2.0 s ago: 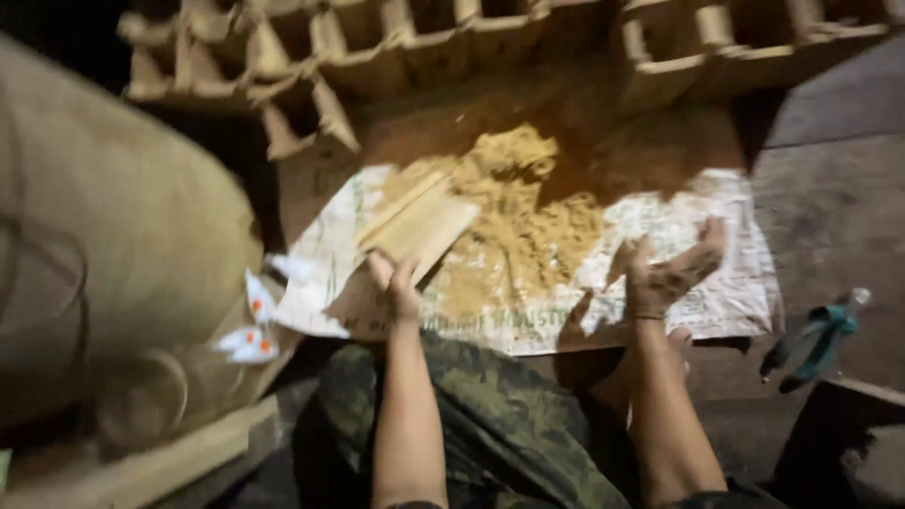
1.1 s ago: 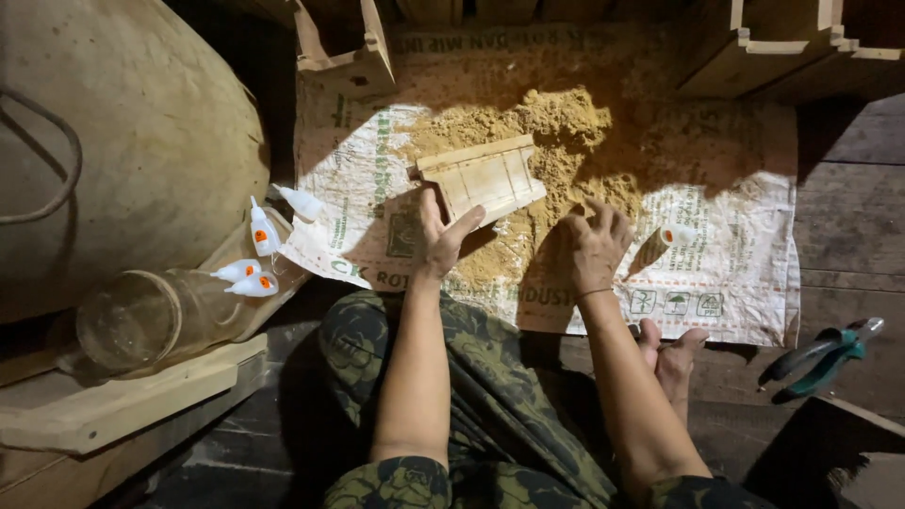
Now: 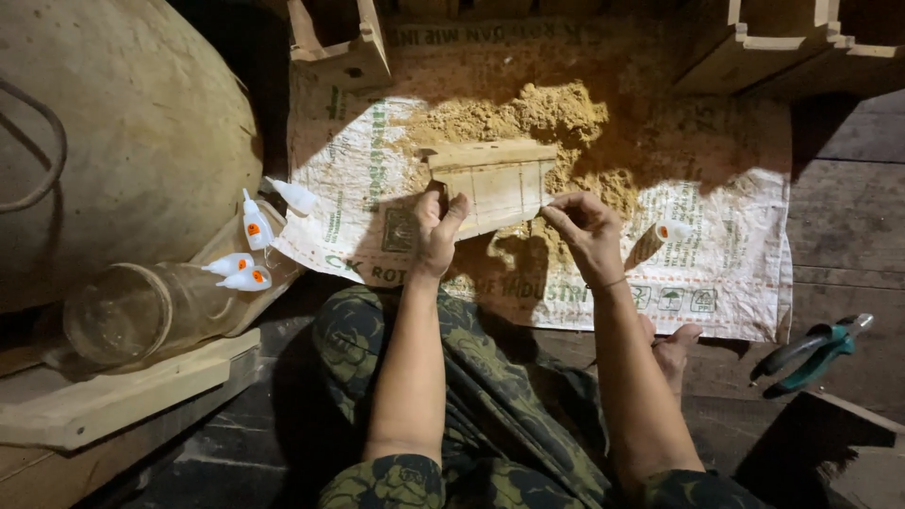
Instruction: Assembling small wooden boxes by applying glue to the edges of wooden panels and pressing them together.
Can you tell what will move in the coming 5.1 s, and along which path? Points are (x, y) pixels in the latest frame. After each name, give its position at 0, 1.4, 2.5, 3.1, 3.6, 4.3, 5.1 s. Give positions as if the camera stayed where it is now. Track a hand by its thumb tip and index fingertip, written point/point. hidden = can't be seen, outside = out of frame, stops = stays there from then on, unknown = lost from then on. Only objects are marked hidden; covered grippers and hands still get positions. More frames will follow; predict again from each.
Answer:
left hand: (462, 201)/(458, 202) (461, 211)/(458, 187) (458, 213)/(459, 199) (458, 217)/(457, 199) (458, 213)/(460, 197) (453, 193)/(456, 184) (455, 196)/(456, 180)
right hand: (542, 211)/(550, 203) (555, 216)/(564, 206) (553, 229)/(567, 202) (549, 231)/(570, 203) (533, 230)/(567, 195) (564, 213)/(571, 217) (513, 232)/(519, 210)

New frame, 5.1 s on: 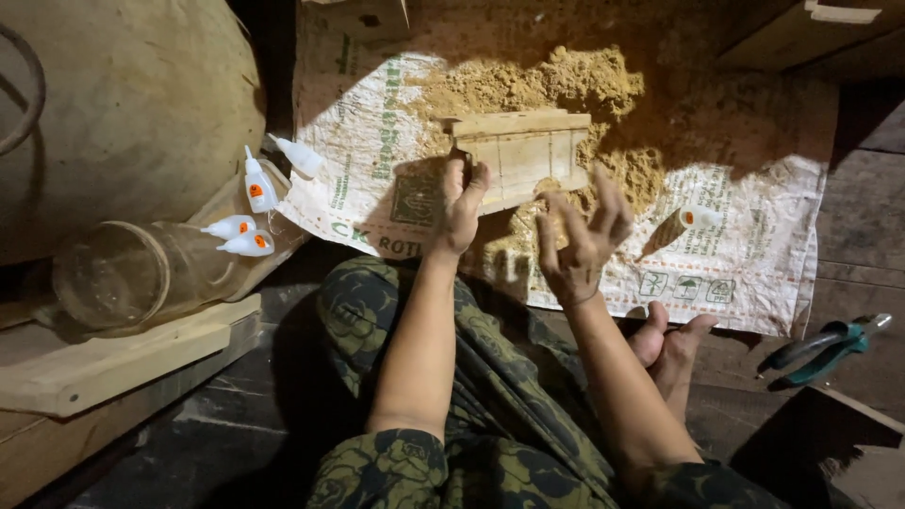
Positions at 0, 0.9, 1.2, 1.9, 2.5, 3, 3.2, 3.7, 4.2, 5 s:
small wooden box: (520, 158) (524, 158) (526, 159) (534, 160) (536, 160) (531, 159) (532, 160) (540, 164) stops
left hand: (478, 169)/(479, 151) (481, 180)/(475, 153) (483, 169)/(478, 145) (492, 175)/(489, 145) (495, 177)/(495, 155) (467, 171)/(480, 147) (466, 170)/(482, 144) (470, 168)/(496, 143) (485, 183)/(492, 150) (465, 174)/(483, 145)
right hand: (538, 211)/(546, 188) (579, 211)/(583, 211) (589, 200)/(592, 213) (515, 223)/(515, 200) (523, 228)/(517, 208) (564, 215)/(572, 224) (566, 200)/(573, 205) (522, 225)/(531, 193) (511, 228)/(518, 195) (520, 226)/(527, 191)

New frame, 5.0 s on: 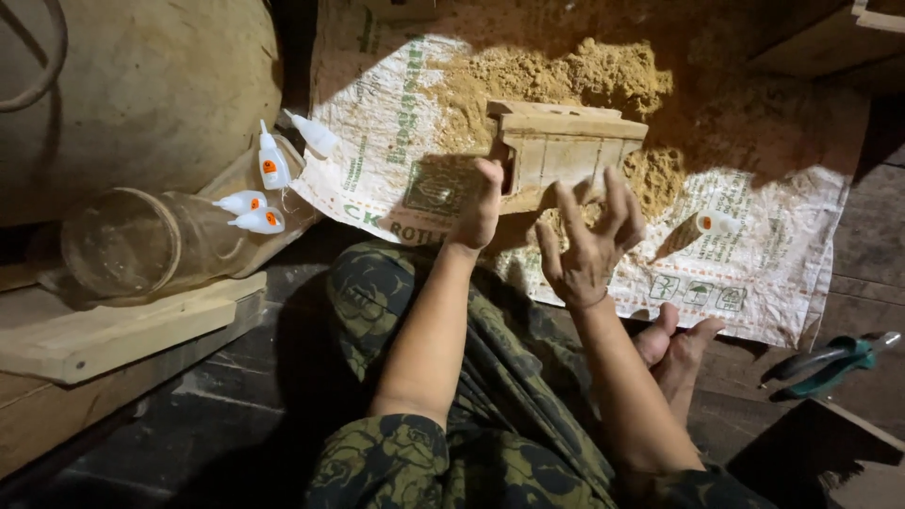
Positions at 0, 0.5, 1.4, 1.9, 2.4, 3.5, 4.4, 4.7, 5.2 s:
left hand: (485, 162)/(505, 134) (484, 157)/(507, 130) (482, 171)/(485, 143) (498, 173)/(498, 147) (480, 160)/(508, 137) (484, 155)/(505, 133) (463, 167)/(488, 144) (467, 174)/(495, 154) (469, 168)/(505, 155)
right hand: (541, 219)/(551, 184) (522, 239)/(520, 222) (559, 210)/(566, 194) (614, 186)/(644, 165) (590, 221)/(633, 181) (531, 230)/(535, 203) (574, 218)/(587, 207) (569, 209)/(624, 177) (567, 212)/(608, 185)

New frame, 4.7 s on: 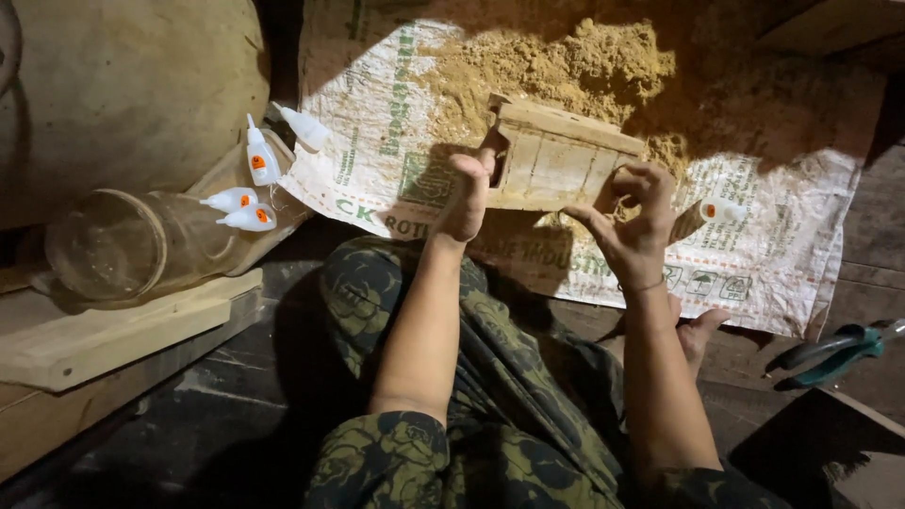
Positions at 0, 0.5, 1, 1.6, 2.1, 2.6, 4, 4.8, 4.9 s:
small wooden box: (561, 156) (553, 152) (547, 152) (546, 145) (548, 158) (549, 163) stops
left hand: (464, 165)/(493, 143) (464, 160)/(502, 144) (465, 149)/(493, 124) (453, 150)/(485, 130) (459, 152)/(495, 138) (471, 155)/(496, 141) (481, 162)/(496, 143) (495, 157)/(501, 136) (495, 155)/(501, 134)
right hand: (568, 201)/(626, 167) (567, 205)/(609, 175) (532, 224)/(538, 201) (607, 201)/(610, 204) (611, 205)/(615, 203) (591, 210)/(601, 203) (590, 196)/(623, 173) (586, 208)/(600, 204) (585, 202)/(603, 198)

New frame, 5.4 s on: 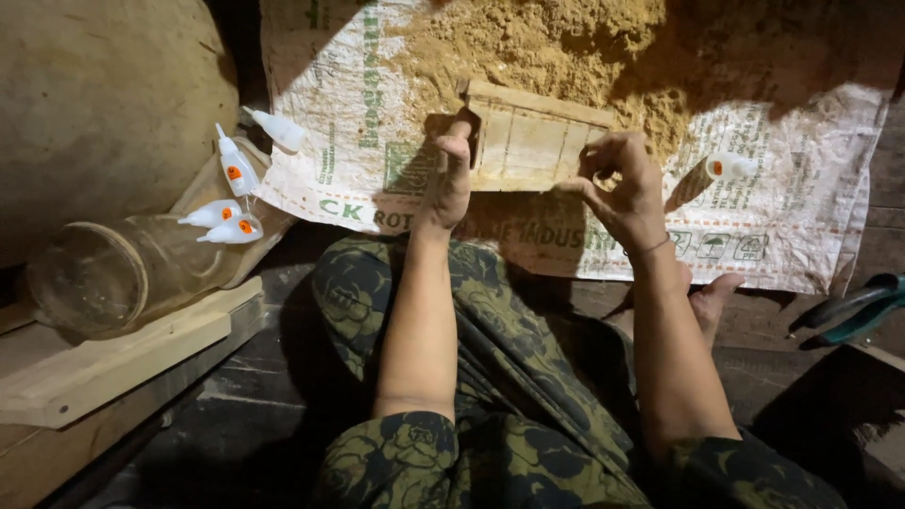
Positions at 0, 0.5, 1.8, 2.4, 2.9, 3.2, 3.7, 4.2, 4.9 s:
left hand: (446, 146)/(465, 123) (459, 146)/(466, 122) (477, 164)/(477, 137) (472, 159)/(479, 136) (466, 168)/(479, 143) (475, 168)/(482, 142) (475, 160)/(482, 138) (477, 156)/(480, 137) (469, 143)/(485, 134)
right hand: (575, 166)/(600, 154) (605, 168)/(607, 166) (558, 182)/(595, 157) (558, 185)/(594, 160) (556, 188)/(594, 161) (549, 187)/(588, 160) (549, 189)/(587, 158) (557, 187)/(590, 155) (539, 215)/(534, 193)

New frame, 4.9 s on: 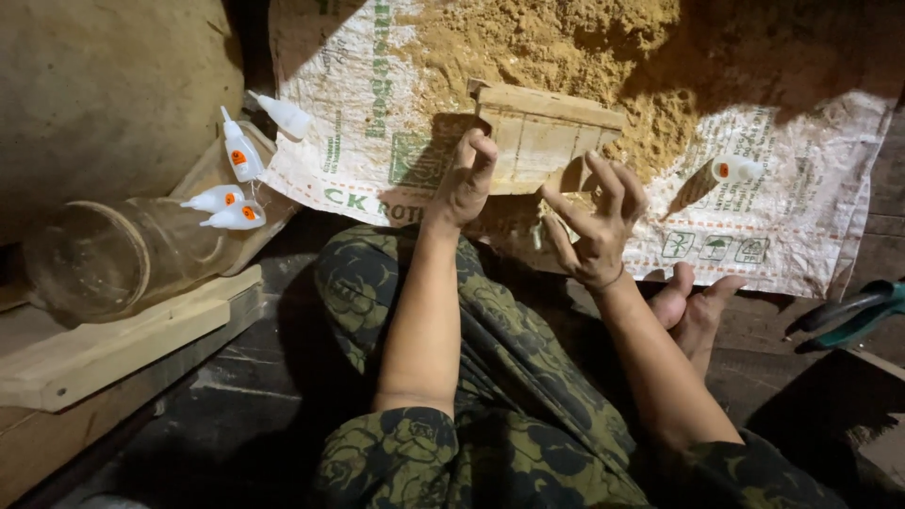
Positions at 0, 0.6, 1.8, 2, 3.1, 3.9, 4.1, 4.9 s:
small wooden box: (544, 140) (545, 141) (545, 138) (546, 138) (548, 135) (533, 122) stops
left hand: (480, 137)/(495, 129) (481, 136)/(495, 128) (484, 157)/(489, 125) (481, 156)/(487, 125) (465, 140)/(484, 115) (454, 140)/(470, 103) (484, 150)/(472, 108) (456, 139)/(479, 134)
right hand: (548, 212)/(544, 189) (538, 216)/(533, 187) (539, 179)/(539, 180) (538, 201)/(541, 185) (586, 190)/(573, 177) (529, 162)/(530, 175) (505, 181)/(489, 182) (601, 170)/(611, 164)

